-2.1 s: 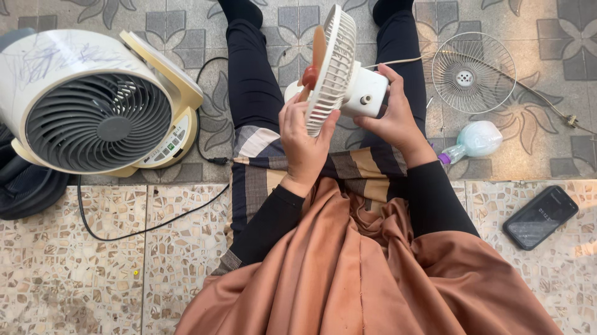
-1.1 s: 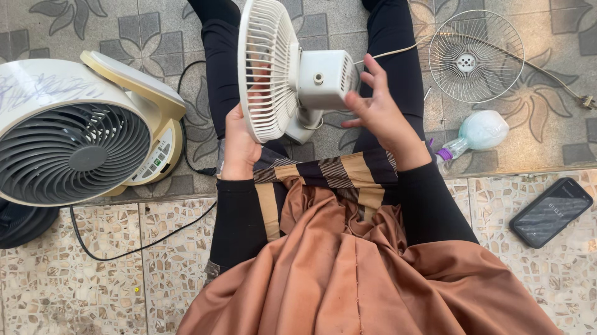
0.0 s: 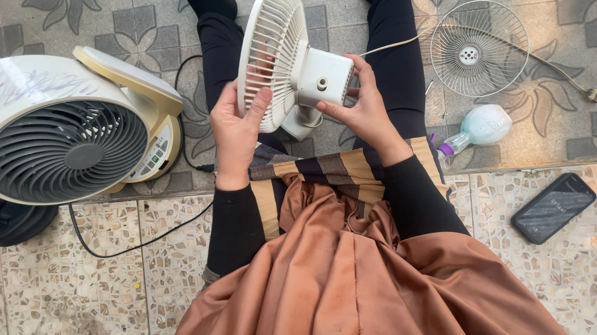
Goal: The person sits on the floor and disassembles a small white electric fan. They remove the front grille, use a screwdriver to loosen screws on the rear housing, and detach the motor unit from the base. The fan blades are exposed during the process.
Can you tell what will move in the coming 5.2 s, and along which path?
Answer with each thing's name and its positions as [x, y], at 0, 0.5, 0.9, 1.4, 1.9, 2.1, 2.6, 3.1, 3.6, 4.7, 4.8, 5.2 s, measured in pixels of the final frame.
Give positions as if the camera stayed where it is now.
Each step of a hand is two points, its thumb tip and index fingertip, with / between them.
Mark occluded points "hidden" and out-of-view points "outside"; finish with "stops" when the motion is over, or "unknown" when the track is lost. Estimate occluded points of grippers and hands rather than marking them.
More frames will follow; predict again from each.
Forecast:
small white electric fan with orange blades: [293, 73] [294, 71] [307, 70] [331, 86] [331, 85] [357, 77] [378, 84] [373, 90] [349, 84] [284, 132] [279, 132] [258, 131]
left hand: [262, 90]/[260, 74] [261, 86]/[265, 83] [272, 92]/[267, 81] [335, 118]/[305, 82] [305, 97]/[294, 87] [296, 99]/[283, 86] [334, 111]/[326, 89] [346, 107]/[340, 85] [345, 121]/[307, 88] [237, 154]/[241, 121] [232, 155]/[236, 123] [201, 152]/[207, 122]
right hand: [318, 107]/[345, 54] [320, 104]/[348, 53] [339, 88]/[371, 47] [353, 103]/[367, 64] [369, 84]/[376, 48] [425, 63]/[427, 34] [475, 75]/[453, 62] [477, 78]/[452, 61] [395, 108]/[405, 82] [301, 184]/[301, 172] [315, 164]/[322, 148] [304, 168]/[323, 104]

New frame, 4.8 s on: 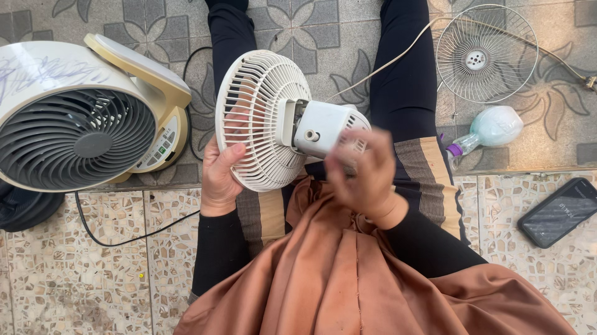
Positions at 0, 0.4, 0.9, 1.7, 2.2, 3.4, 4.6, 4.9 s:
small white electric fan with orange blades: [289, 124] [268, 122] [267, 124] [268, 102] [264, 100] [320, 113] [352, 85] [353, 85]
left hand: [241, 146]/[245, 114] [210, 143]/[216, 112] [207, 144]/[216, 114] [195, 118]/[206, 91] [192, 120]/[202, 95] [242, 106]/[262, 95] [273, 95]/[297, 91] [275, 97]/[295, 91]
right hand: [325, 157]/[334, 140] [313, 160]/[335, 95] [308, 164]/[321, 104] [307, 89]/[317, 54] [294, 86]/[306, 51] [355, 76]/[323, 55] [334, 39]/[365, 3] [352, 41]/[383, 8]

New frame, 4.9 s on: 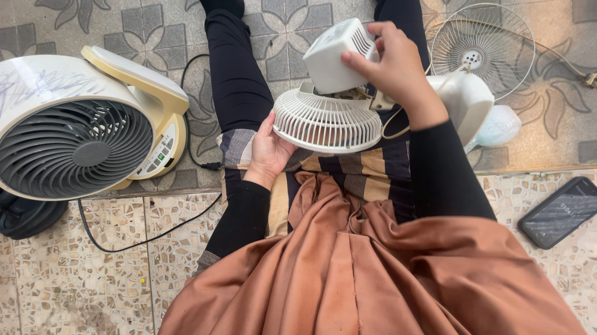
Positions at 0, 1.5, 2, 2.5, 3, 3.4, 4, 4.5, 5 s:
small white electric fan with orange blades: [347, 99] [350, 103] [352, 106] [351, 103] [350, 101] [350, 100] [335, 85] [310, 102] [318, 108]
left hand: [271, 112]/[290, 105] [269, 118]/[286, 111] [273, 118]/[289, 112] [272, 116]/[291, 112] [271, 116]/[290, 113] [272, 117]/[290, 113] [240, 118]/[260, 105] [212, 159]/[230, 127] [215, 164]/[228, 128]
right hand: [344, 57]/[372, 25] [359, 73]/[374, 43] [429, 82]/[424, 63] [394, 114]/[392, 74] [401, 102]/[392, 76] [399, 102]/[392, 75] [397, 82]/[401, 56] [356, 91]/[388, 66] [363, 89]/[394, 70]

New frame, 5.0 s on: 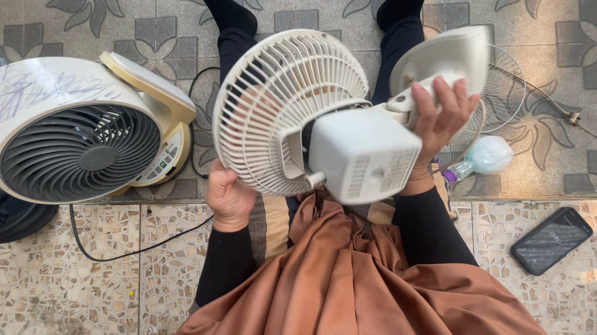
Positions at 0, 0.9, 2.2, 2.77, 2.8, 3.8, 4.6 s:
small white electric fan with orange blades: [336, 121] [349, 90] [326, 108] [328, 87] [330, 86] [356, 91] [365, 86]
left hand: [228, 168]/[243, 133] [316, 135]/[276, 88] [314, 108]/[294, 50] [319, 99]/[303, 75] [320, 102]/[303, 81] [345, 114]/[328, 98] [342, 105]/[326, 103]
right hand: [380, 107]/[412, 92] [333, 154]/[328, 139] [319, 174]/[343, 149] [336, 142]/[342, 132] [340, 140]/[348, 128] [352, 99]/[345, 88] [346, 97]/[340, 84]

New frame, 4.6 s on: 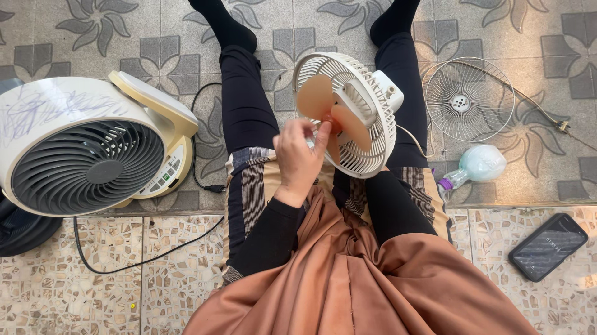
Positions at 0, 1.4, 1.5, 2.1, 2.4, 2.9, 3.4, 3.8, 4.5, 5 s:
small white electric fan with orange blades: [351, 112] [349, 108] [351, 106] [341, 115] [344, 115] [311, 126] [271, 130] [266, 131] [286, 129] [284, 130]
left hand: [329, 129]/[315, 128] [355, 150]/[320, 89] [347, 144]/[318, 88] [332, 130]/[311, 120] [325, 131]/[309, 112] [269, 137]/[259, 97] [232, 153]/[235, 106] [221, 153]/[226, 108] [246, 147]/[241, 101] [242, 147]/[239, 102]
right hand: [334, 122]/[329, 111] [380, 107]/[364, 103] [395, 106]/[378, 102] [391, 94]/[376, 94] [389, 98]/[379, 86] [337, 154]/[344, 93] [306, 166]/[313, 107] [301, 168]/[310, 107] [318, 166]/[327, 105] [319, 167]/[328, 106]

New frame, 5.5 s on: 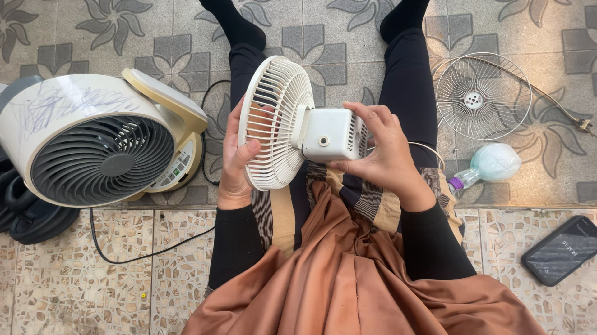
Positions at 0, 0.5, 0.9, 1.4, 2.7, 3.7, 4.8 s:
small white electric fan with orange blades: [298, 128] [295, 121] [320, 108] [317, 106] [270, 133] [282, 128] [325, 104]
left hand: [256, 141]/[251, 95] [260, 138]/[254, 88] [302, 130]/[271, 78] [309, 144]/[284, 89] [246, 152]/[239, 137] [295, 103]/[286, 80] [304, 148]/[282, 101]
right hand: [330, 167]/[343, 105] [326, 153]/[344, 89] [348, 138]/[367, 79] [345, 136]/[363, 77] [279, 141]/[279, 85] [318, 151]/[320, 112] [382, 135]/[403, 108]

